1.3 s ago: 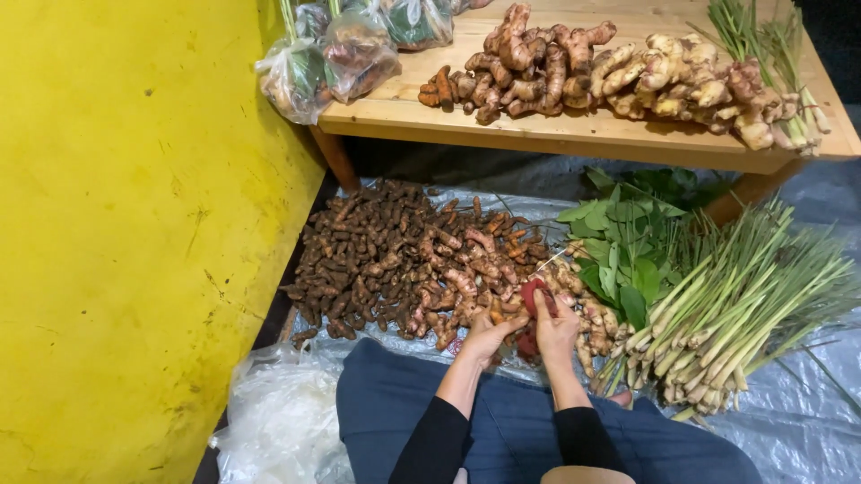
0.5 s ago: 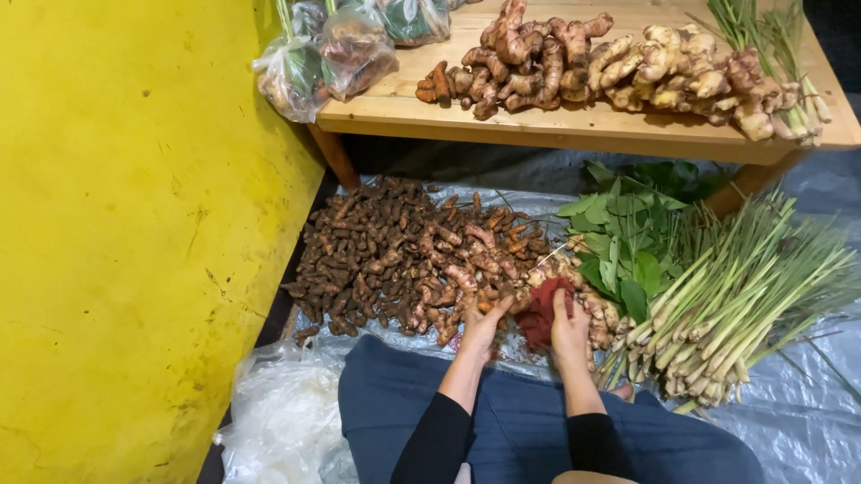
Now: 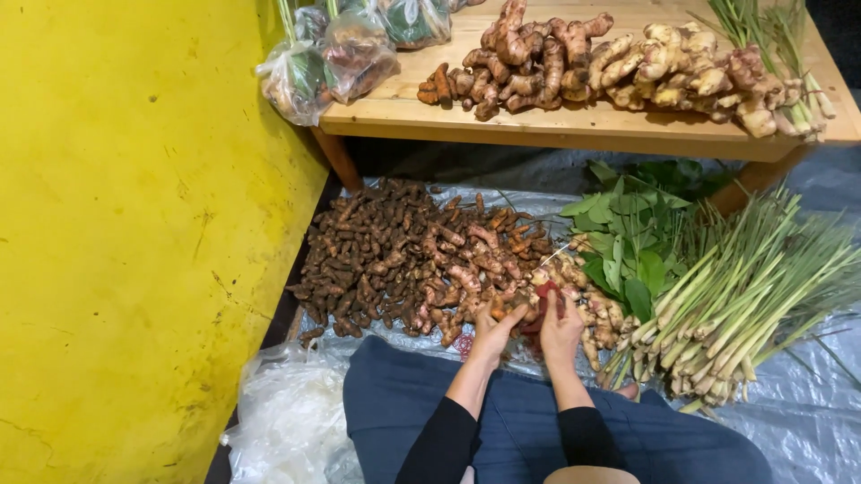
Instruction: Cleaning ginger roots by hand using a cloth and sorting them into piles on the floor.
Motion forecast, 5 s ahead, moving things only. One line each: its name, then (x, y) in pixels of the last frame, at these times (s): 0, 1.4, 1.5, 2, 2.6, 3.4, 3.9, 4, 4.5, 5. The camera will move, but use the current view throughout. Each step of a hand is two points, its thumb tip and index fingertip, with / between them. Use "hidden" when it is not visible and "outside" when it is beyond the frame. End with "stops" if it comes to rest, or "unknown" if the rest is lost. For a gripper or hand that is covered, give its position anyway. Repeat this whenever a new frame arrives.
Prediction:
red cloth: (542, 305) (542, 321) (541, 321) (540, 315) (536, 317) (534, 297) (519, 320) (516, 326) (525, 325) (540, 336)
handful of brown turmeric roots: (503, 309) (503, 304) (501, 301) (507, 318) (496, 314) (486, 294) (483, 292) (484, 296) (494, 315) (505, 326)
left hand: (525, 309)/(514, 296) (518, 303)/(514, 296) (515, 301)/(511, 295) (529, 322)/(519, 314) (503, 305)/(498, 306) (487, 277)/(494, 278) (506, 289)/(485, 282) (496, 296)/(480, 292) (521, 311)/(504, 302) (526, 322)/(510, 320)
right hand: (550, 294)/(548, 292) (553, 295)/(551, 294) (559, 294)/(553, 293) (534, 314)/(539, 304) (539, 269)/(540, 281) (520, 246)/(523, 231) (506, 296)/(498, 278) (509, 300)/(506, 275) (514, 313)/(514, 293) (547, 292)/(540, 293)

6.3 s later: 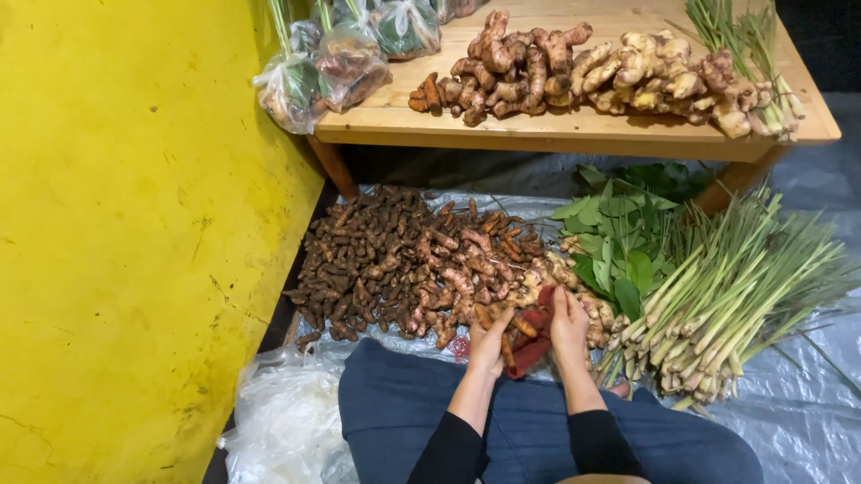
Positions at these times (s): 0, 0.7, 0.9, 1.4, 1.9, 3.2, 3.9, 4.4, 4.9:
red cloth: (533, 333) (525, 325) (527, 335) (532, 325) (529, 324) (491, 358) stops
handful of brown turmeric roots: (495, 323) (488, 323) (488, 325) (493, 316) (486, 317) (463, 298) (407, 138) (408, 89) (409, 104)
orange turmeric root: hidden hidden hidden hidden hidden (485, 301) (474, 207) (471, 155) (457, 85)
left hand: (509, 314)/(495, 310) (512, 313)/(484, 308) (517, 316)/(487, 308) (523, 314)/(494, 303) (511, 316)/(494, 311) (461, 292)/(469, 287) (418, 126)/(410, 141) (413, 86)/(402, 86) (411, 108)/(387, 92)
right hand: (556, 291)/(552, 287) (527, 310)/(526, 308) (538, 304)/(535, 303) (526, 310)/(530, 300) (536, 300)/(538, 289) (485, 317)/(496, 286) (484, 224)/(489, 203) (480, 172)/(488, 155) (456, 106)/(462, 77)

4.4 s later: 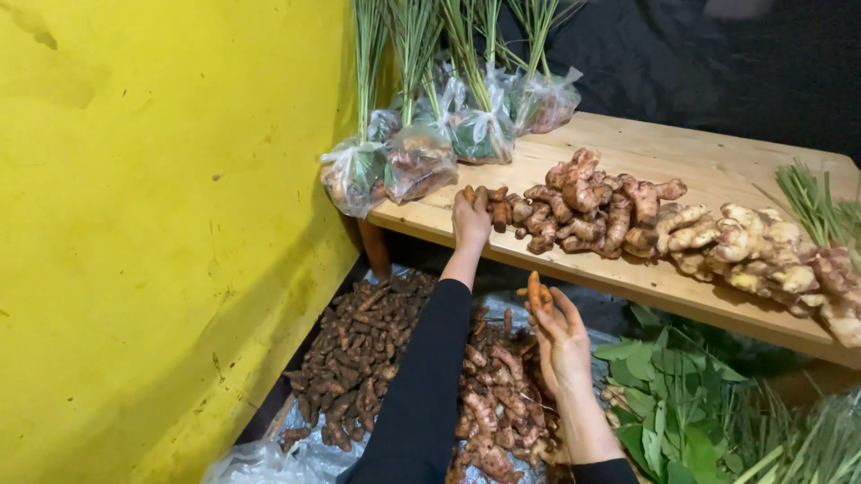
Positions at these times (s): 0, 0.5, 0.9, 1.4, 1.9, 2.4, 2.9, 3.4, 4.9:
orange turmeric root: (535, 290) (534, 213) (511, 192) (513, 188) (513, 190) (511, 201) stops
left hand: (481, 196)/(469, 191) (473, 214)/(451, 193) (493, 216)/(474, 205) (493, 218)/(474, 210) (494, 208)/(472, 202) (485, 215)/(460, 197) (487, 403)/(482, 389) (526, 483)/(507, 458) (548, 376)/(545, 370)
right hand: (544, 315)/(553, 292) (527, 233)/(541, 206) (516, 215)/(502, 184) (517, 202)/(519, 194) (504, 207)/(500, 202) (575, 300)/(572, 290) (591, 449)/(583, 452) outside/(544, 483) outside/(580, 471)

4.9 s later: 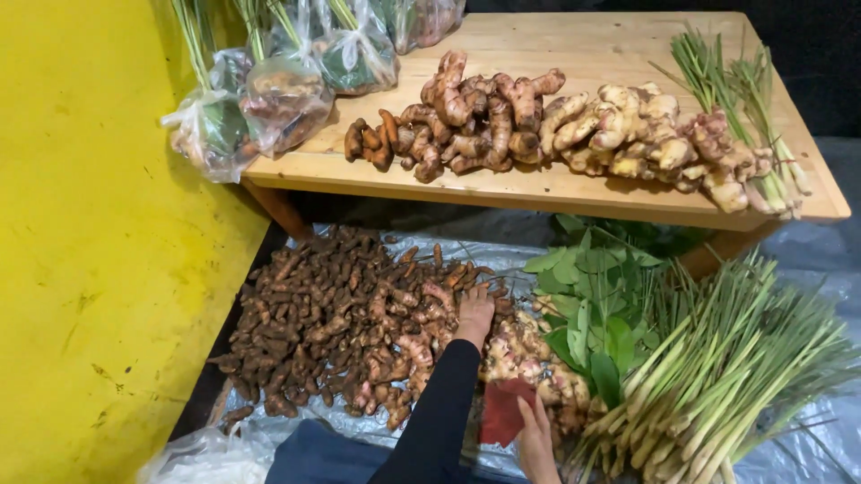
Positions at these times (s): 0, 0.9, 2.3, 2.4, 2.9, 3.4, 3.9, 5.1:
red cloth: (503, 410) (505, 379) (501, 420) (506, 436) (482, 438) (489, 433) (487, 438) (494, 413)
orange turmeric finger: hidden (469, 354) (484, 407) (479, 406) (454, 404) (453, 409) (443, 410) (472, 424)
left hand: (487, 305)/(486, 300) (476, 371)/(462, 353) (490, 421)/(492, 419) (486, 415)/(486, 410) (471, 415)/(467, 411) (481, 415)/(469, 413) (469, 413)/(454, 407) (492, 439)/(485, 418)
right hand: (522, 402)/(519, 386) (531, 364)/(527, 348) (497, 408)/(510, 398) (514, 404)/(522, 397) (482, 413)/(492, 399) (489, 430)/(496, 412) (498, 415)/(510, 398) (489, 405)/(498, 391)

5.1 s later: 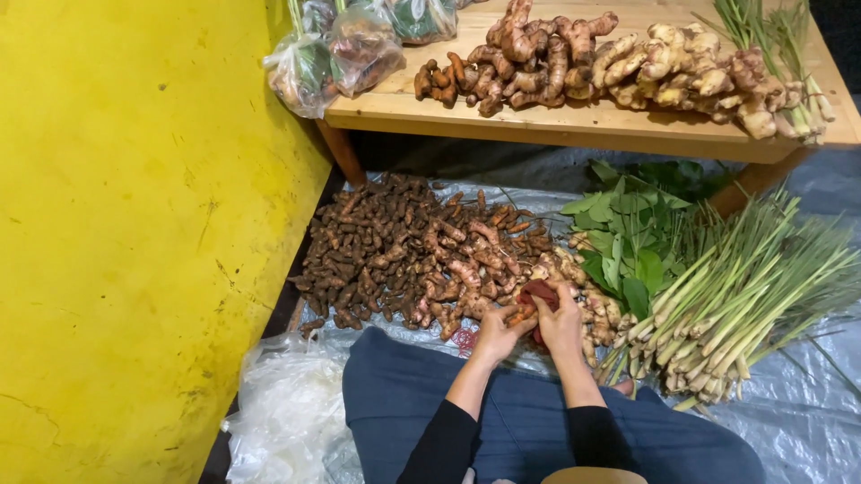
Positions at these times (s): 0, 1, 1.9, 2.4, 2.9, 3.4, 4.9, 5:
red cloth: (540, 297) (541, 311) (536, 303) (533, 296) (521, 307) (518, 298) (513, 327) (513, 327)
orange turmeric finger: (518, 313) (518, 301) (515, 307) (518, 317) (493, 303) (466, 231) (447, 49) (450, 49)
left hand: (536, 323)/(529, 309) (526, 317)/(517, 302) (525, 317)/(516, 302) (512, 303)/(517, 300) (506, 309)/(506, 294) (474, 244)/(476, 239) (457, 85)/(448, 63) (459, 84)/(447, 61)
right hand: (533, 297)/(541, 285) (549, 290)/(556, 283) (529, 300)/(542, 285) (527, 301)/(535, 287) (521, 306)/(527, 289) (537, 271)/(534, 260) (519, 209)/(515, 200) (531, 205)/(526, 197)

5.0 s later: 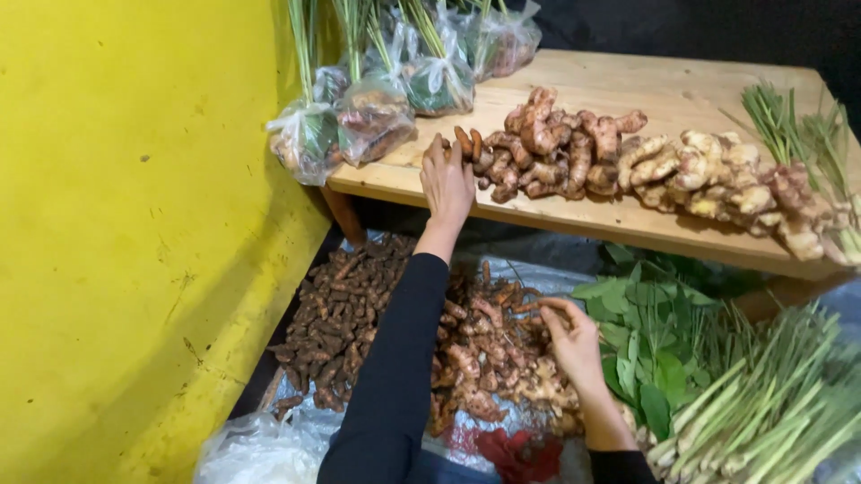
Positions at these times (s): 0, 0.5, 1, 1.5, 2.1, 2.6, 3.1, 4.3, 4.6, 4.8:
red cloth: (518, 454) (518, 454) (509, 455) (549, 411) (571, 404) (590, 425) (596, 439) outside outside outside
knobby turmeric root: hidden hidden hidden hidden hidden (538, 324) (532, 325) outside outside outside
left hand: (471, 167)/(459, 143) (497, 319)/(495, 304) (504, 313)/(498, 299) (498, 315)/(492, 305) (534, 328)/(540, 319) (530, 323)/(534, 313) (525, 332)/(522, 321) outside/(511, 481) outside outside/(527, 482)
right hand: (545, 314)/(540, 302) (569, 363)/(570, 355) (516, 459)/(513, 445) (562, 419)/(557, 405) (590, 411)/(586, 396) (606, 431)/(602, 417) (607, 440)/(600, 419) outside/(582, 472) outside outside/(591, 467)

